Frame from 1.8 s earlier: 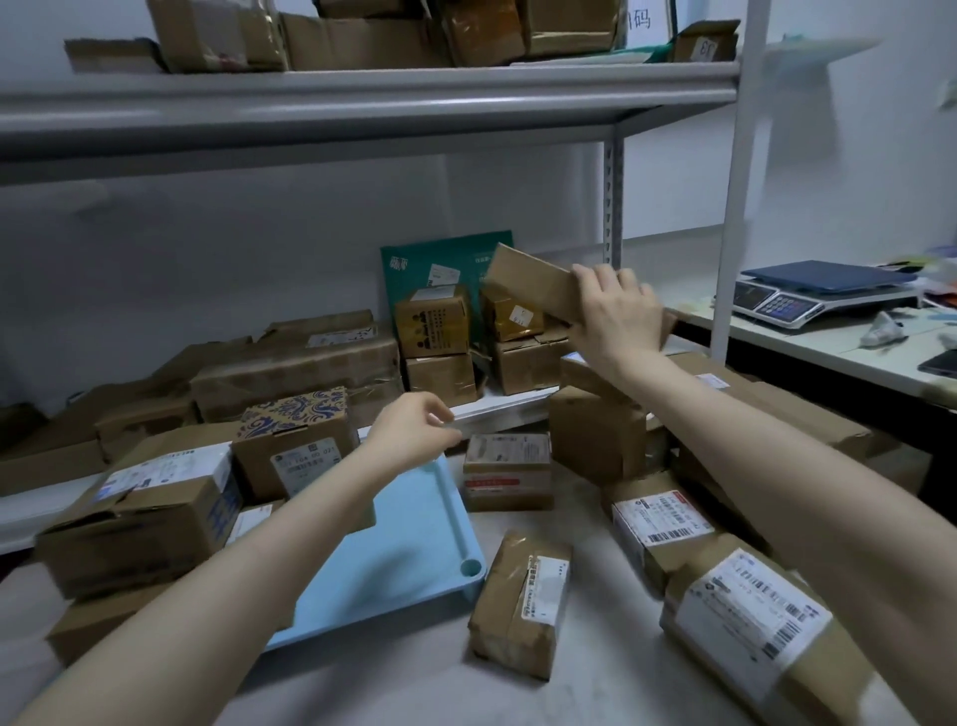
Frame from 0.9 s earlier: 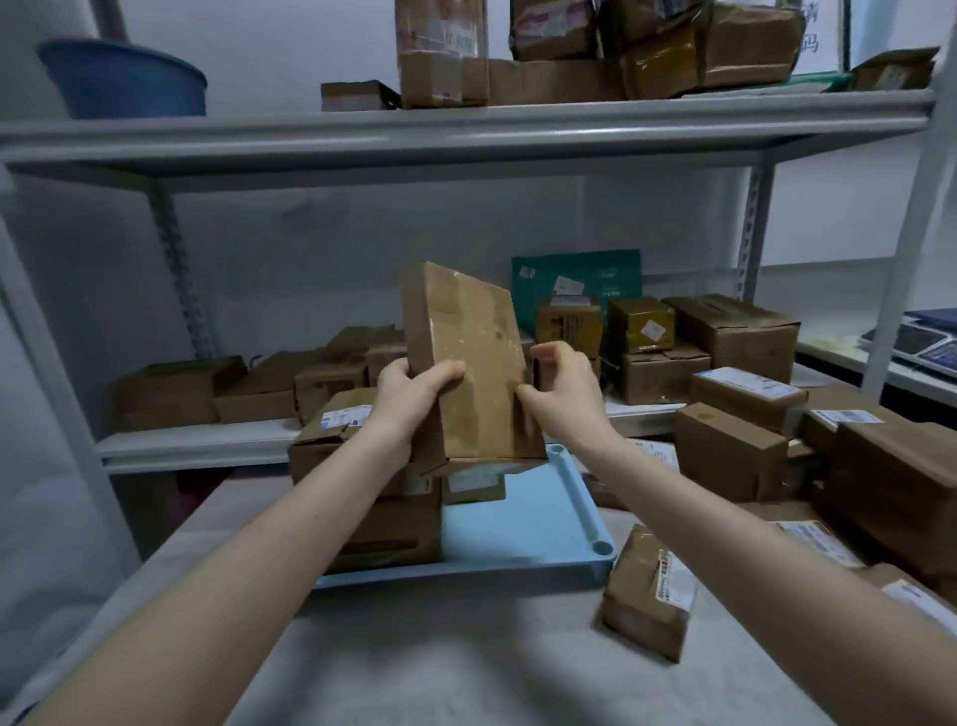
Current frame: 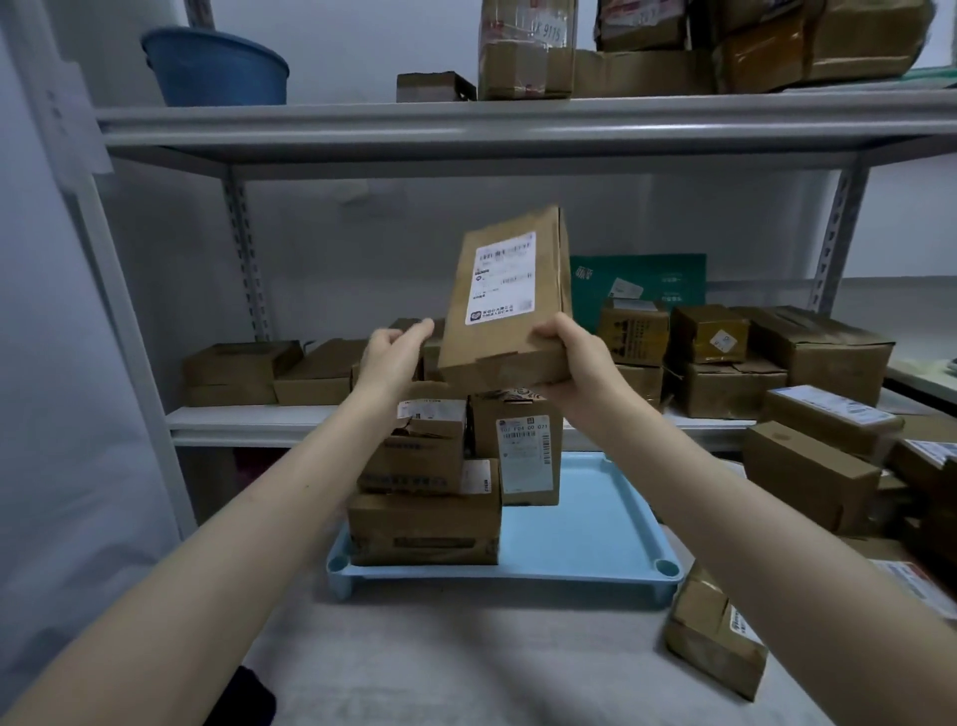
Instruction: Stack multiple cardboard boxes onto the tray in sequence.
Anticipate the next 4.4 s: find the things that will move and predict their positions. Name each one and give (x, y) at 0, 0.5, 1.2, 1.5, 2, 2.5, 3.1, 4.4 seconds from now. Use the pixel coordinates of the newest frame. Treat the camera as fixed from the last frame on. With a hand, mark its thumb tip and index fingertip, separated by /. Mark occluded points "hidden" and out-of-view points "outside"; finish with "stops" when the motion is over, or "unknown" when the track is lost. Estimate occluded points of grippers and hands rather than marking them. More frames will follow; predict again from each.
wide flat cardboard box with white label: (505, 299) (420, 360) (419, 389) (425, 389) (412, 391) stops
plain square cardboard box with side label: (809, 476) (809, 476) (809, 476) (809, 476) (809, 476) (809, 476) (804, 476) (700, 411)
left hand: (433, 316)/(416, 330) (362, 354)/(365, 362) (362, 365)/(368, 386) (387, 368)/(379, 347) (559, 392)/(567, 382) (683, 476)/(688, 470) (782, 603)/(722, 547) (682, 433)/(634, 414)
right hand: (529, 328)/(526, 325) (460, 374)/(453, 378) (460, 387)/(465, 379) (476, 393)/(472, 384) (573, 414)/(577, 408) (763, 481)/(769, 456) (816, 494)/(872, 463) (710, 453)/(681, 487)

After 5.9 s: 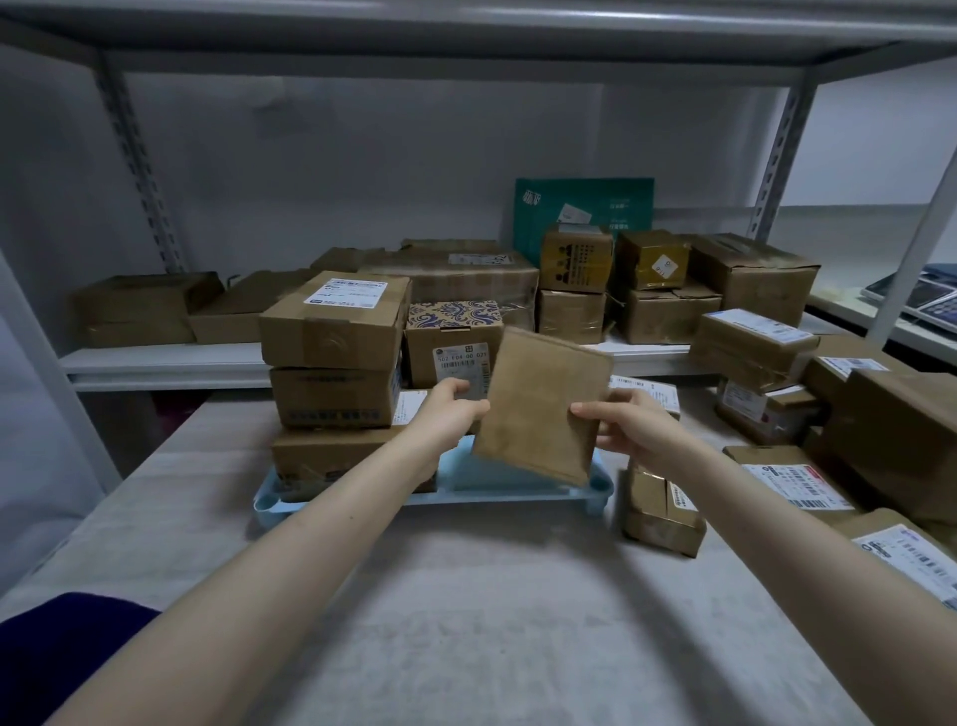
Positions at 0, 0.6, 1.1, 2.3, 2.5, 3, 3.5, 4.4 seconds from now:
plain square cardboard box with side label: (543, 407) (548, 352) (538, 360) (549, 275) (493, 266) (450, 286) stops
small box with red and white tape: (646, 398) (646, 398) (646, 398) (646, 398) (646, 398) (646, 398) (615, 396) (609, 340)
left hand: (486, 395)/(468, 382) (482, 345)/(485, 326) (500, 356)/(497, 318) (472, 332)/(467, 286) (447, 311)/(437, 267) (462, 337)/(466, 298) (535, 365)/(544, 340) (551, 382)/(542, 386)
right hand: (569, 411)/(574, 406) (569, 365)/(589, 337) (527, 375)/(568, 356) (594, 266)/(597, 282) (537, 244)/(537, 264) (505, 258)/(505, 272) (601, 403)/(628, 373) (609, 342)/(600, 358)

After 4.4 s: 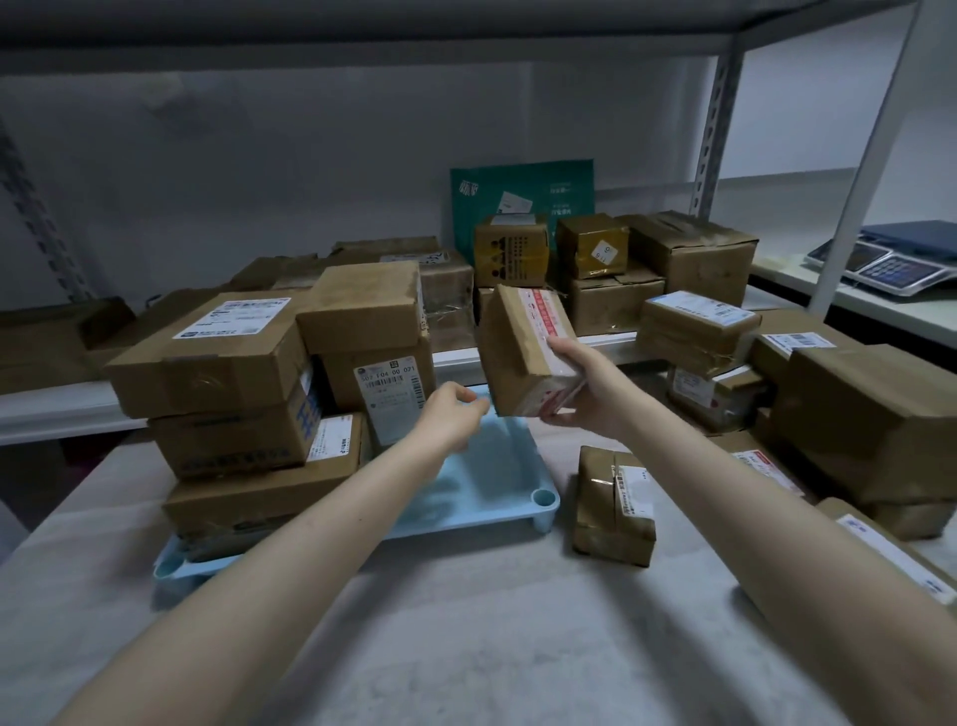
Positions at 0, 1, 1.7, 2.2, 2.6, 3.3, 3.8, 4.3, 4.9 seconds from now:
small box with red and white tape: (529, 350) (466, 419) (417, 390) (283, 253) (414, 236) (200, 195) (194, 249) (234, 260) (245, 267)
left hand: (484, 395)/(476, 398) (510, 392)/(472, 369) (430, 310)/(413, 339) (365, 255)/(280, 246) (397, 238)/(314, 236) (208, 150)/(189, 192) (150, 233)/(166, 244) (204, 256)/(185, 257) (360, 255)/(331, 220)
right hand: (541, 345)/(537, 360) (485, 438)/(503, 384) (486, 401)/(462, 392) (416, 270)/(398, 302) (482, 265)/(466, 275) (265, 253)/(311, 168) (240, 271)/(277, 213) (272, 259)/(320, 209) (456, 299)/(458, 316)

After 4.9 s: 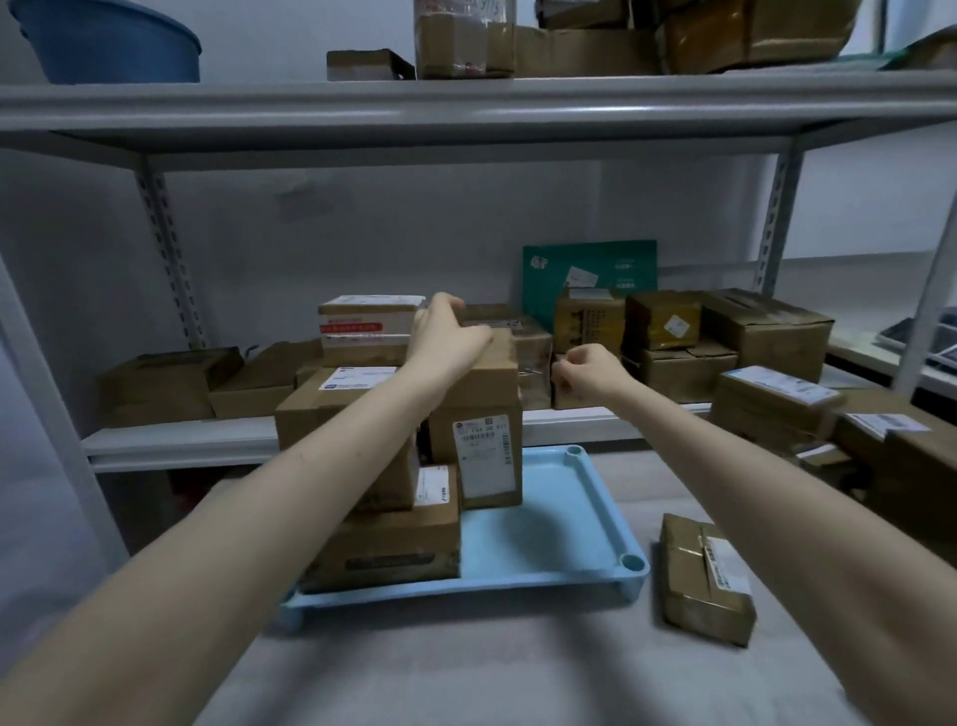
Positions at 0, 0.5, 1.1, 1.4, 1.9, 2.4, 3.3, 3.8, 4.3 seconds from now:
small narrow taped cardboard box: (707, 579) (701, 579) (670, 488) (643, 450) (522, 412) (445, 311) (308, 265) (375, 234) (375, 279)
left hand: (487, 327)/(461, 297) (606, 448)/(599, 433) (598, 481)/(600, 453) (642, 474)/(616, 445) (510, 395)/(476, 355) (384, 263)/(404, 308) (262, 247)/(238, 246) (305, 250)/(289, 252) (344, 301)/(320, 280)
right hand: (553, 366)/(554, 382) (679, 595)/(666, 497) (694, 500)/(650, 477) (713, 434)/(612, 454) (566, 410)/(554, 392) (483, 354)/(496, 297) (393, 282)/(431, 245) (395, 243)/(429, 223) (402, 275)/(415, 261)

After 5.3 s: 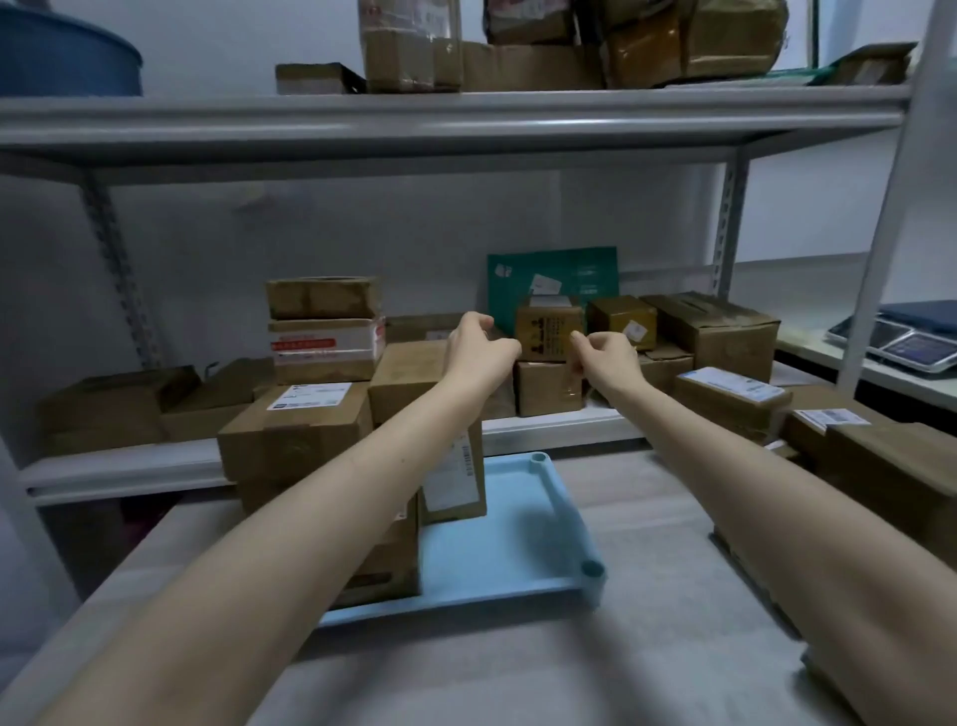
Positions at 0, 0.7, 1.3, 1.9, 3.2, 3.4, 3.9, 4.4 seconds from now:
tape-wrapped cardboard box with long top label: (730, 403) (719, 411) (611, 379) (510, 375) (308, 315) (293, 348) (310, 372) (313, 371)
left hand: (511, 343)/(487, 314) (609, 418)/(594, 405) (588, 407)/(562, 392) (512, 338)/(490, 355) (242, 272)/(254, 314) (231, 305)/(230, 333) (258, 334)/(252, 350) (257, 339)/(203, 314)
right hand: (574, 335)/(568, 364) (721, 407)/(778, 380) (644, 362)/(655, 360) (597, 339)/(546, 402) (329, 362)/(340, 241) (343, 398)/(321, 294) (342, 396)/(346, 324) (347, 396)/(355, 339)

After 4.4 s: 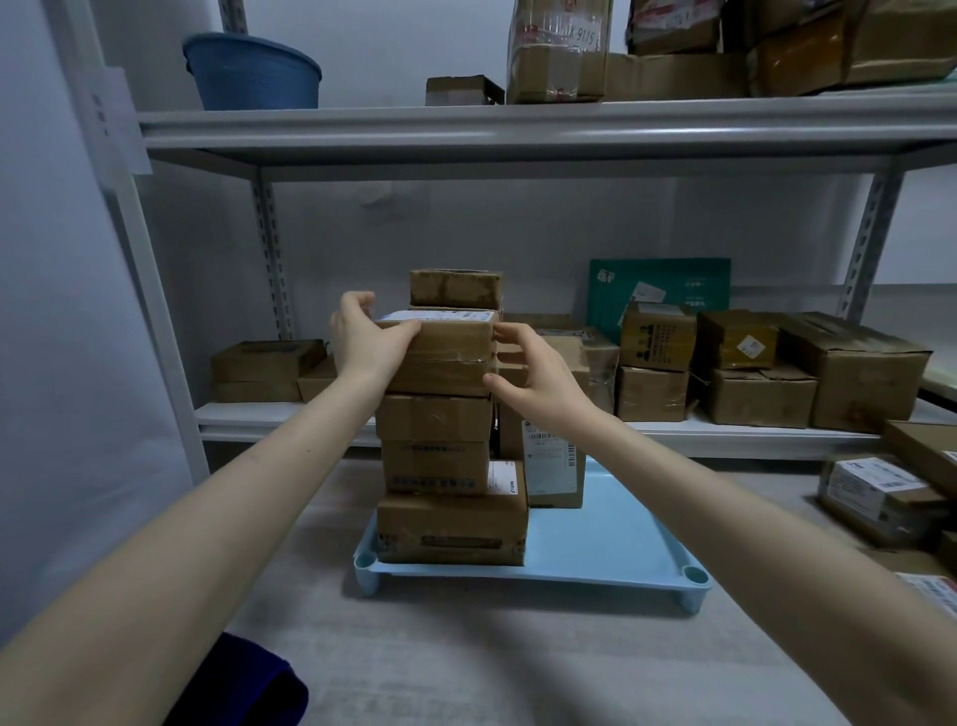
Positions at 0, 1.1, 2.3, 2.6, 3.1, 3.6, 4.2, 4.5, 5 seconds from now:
small flat box with red-marked barcode label: (917, 584) (917, 584) (901, 601) (825, 494) (769, 486) (728, 460) (692, 417) (718, 393) (695, 331)
left hand: (414, 317)/(372, 293) (725, 418)/(718, 385) (748, 486)/(735, 464) (697, 461)/(687, 441) (683, 412)/(679, 433) (674, 405)/(643, 389) (638, 368)/(587, 345) (610, 328)/(583, 329) (600, 311)/(576, 313)
right hand: (482, 373)/(492, 325) (767, 460)/(769, 478) (816, 570)/(855, 539) (766, 445)/(761, 473) (731, 419)/(682, 449) (703, 455)/(669, 466) (647, 471)/(655, 392) (671, 426)/(701, 381) (690, 329)/(673, 329)

